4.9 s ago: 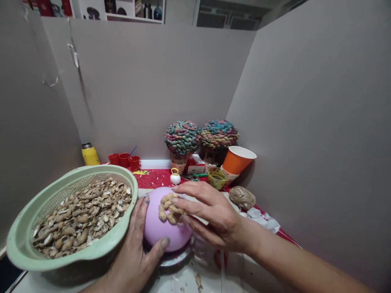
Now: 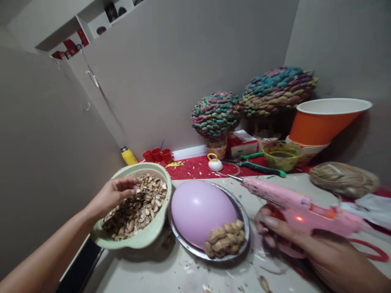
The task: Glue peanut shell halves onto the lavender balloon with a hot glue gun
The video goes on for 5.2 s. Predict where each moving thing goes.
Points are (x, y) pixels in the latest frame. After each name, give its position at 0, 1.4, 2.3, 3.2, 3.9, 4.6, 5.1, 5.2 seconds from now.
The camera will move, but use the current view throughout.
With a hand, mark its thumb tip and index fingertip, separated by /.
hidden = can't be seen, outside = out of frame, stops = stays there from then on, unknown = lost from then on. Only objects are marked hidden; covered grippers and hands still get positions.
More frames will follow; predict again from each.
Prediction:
lavender balloon with glued peanut shells: (205, 216) (199, 213) (208, 213) (202, 212) (203, 208) stops
pink hot glue gun: hidden (283, 205) (277, 203) (259, 197) (262, 199) (262, 201) stops
peanut shell half: (137, 190) hidden hidden hidden (200, 230) (197, 228) (196, 217) (196, 218)

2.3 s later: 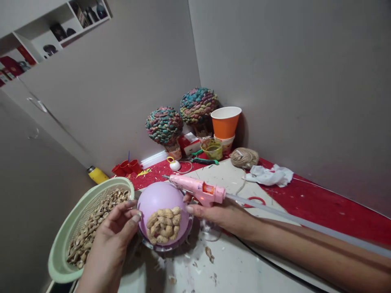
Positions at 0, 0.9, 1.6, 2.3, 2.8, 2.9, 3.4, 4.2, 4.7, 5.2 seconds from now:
pink hot glue gun: (200, 190) (191, 189) (192, 189) (193, 191) stops
peanut shell half: hidden hidden (156, 229) (153, 228) (151, 219) (152, 219) (155, 226) (155, 227) stops
left hand: (143, 212)/(135, 202) (154, 254)/(164, 258) (156, 245)/(162, 241) (150, 235)/(149, 222) (153, 225)/(145, 214) (152, 224)/(146, 217) (154, 227)/(153, 224) (153, 230)/(155, 225) (149, 233)/(154, 228) (151, 233)/(155, 227)
right hand: (185, 206)/(183, 200) (179, 200)/(172, 182) (182, 201)/(172, 184) (183, 201)/(173, 182) (183, 201)/(174, 183) (183, 202)/(175, 183) (184, 202)/(175, 182) (183, 203)/(174, 183) (184, 204)/(176, 186) (184, 204)/(174, 181)

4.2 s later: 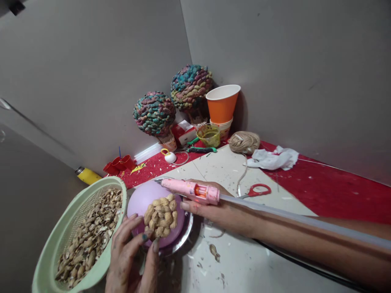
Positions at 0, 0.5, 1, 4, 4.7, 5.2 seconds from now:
lavender balloon with glued peanut shells: (155, 214) (155, 214) (154, 215) outside stops
pink hot glue gun: (193, 191) (194, 191) (193, 191) (227, 171) (246, 264) (275, 203)
left hand: (148, 238)/(149, 235) (145, 241)/(149, 237) (146, 242)/(149, 236) outside unknown
right hand: (180, 205)/(168, 180) (182, 205)/(170, 184) (181, 206)/(168, 178) (199, 190)/(200, 185) outside (238, 248)/(216, 222)

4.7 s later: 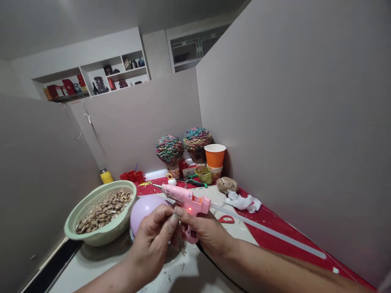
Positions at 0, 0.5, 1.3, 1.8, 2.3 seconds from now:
lavender balloon with glued peanut shells: (147, 213) (147, 213) (155, 218) (160, 214) (158, 217)
pink hot glue gun: (188, 203) (201, 184) (170, 186) (174, 177) hidden
left hand: (181, 217)/(184, 231) (122, 221)/(118, 221) (157, 247)/(151, 207) (147, 220)/(139, 197) (148, 228)/(136, 202)
right hand: (174, 208)/(179, 226) (184, 189)/(184, 197) (159, 189)/(159, 187) (163, 182)/(162, 183) unknown

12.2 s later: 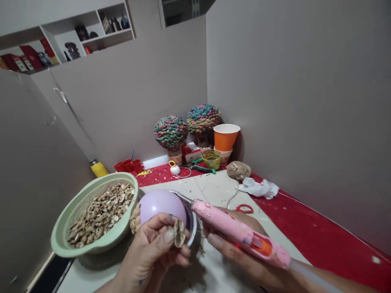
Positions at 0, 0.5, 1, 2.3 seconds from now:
pink hot glue gun: hidden hidden (231, 246) (220, 259)
peanut shell half: (179, 234) (161, 234) (159, 227) (162, 235)
left hand: (175, 232)/(175, 224) (163, 238)/(164, 223) (159, 226)/(158, 215) (163, 237)/(157, 218)

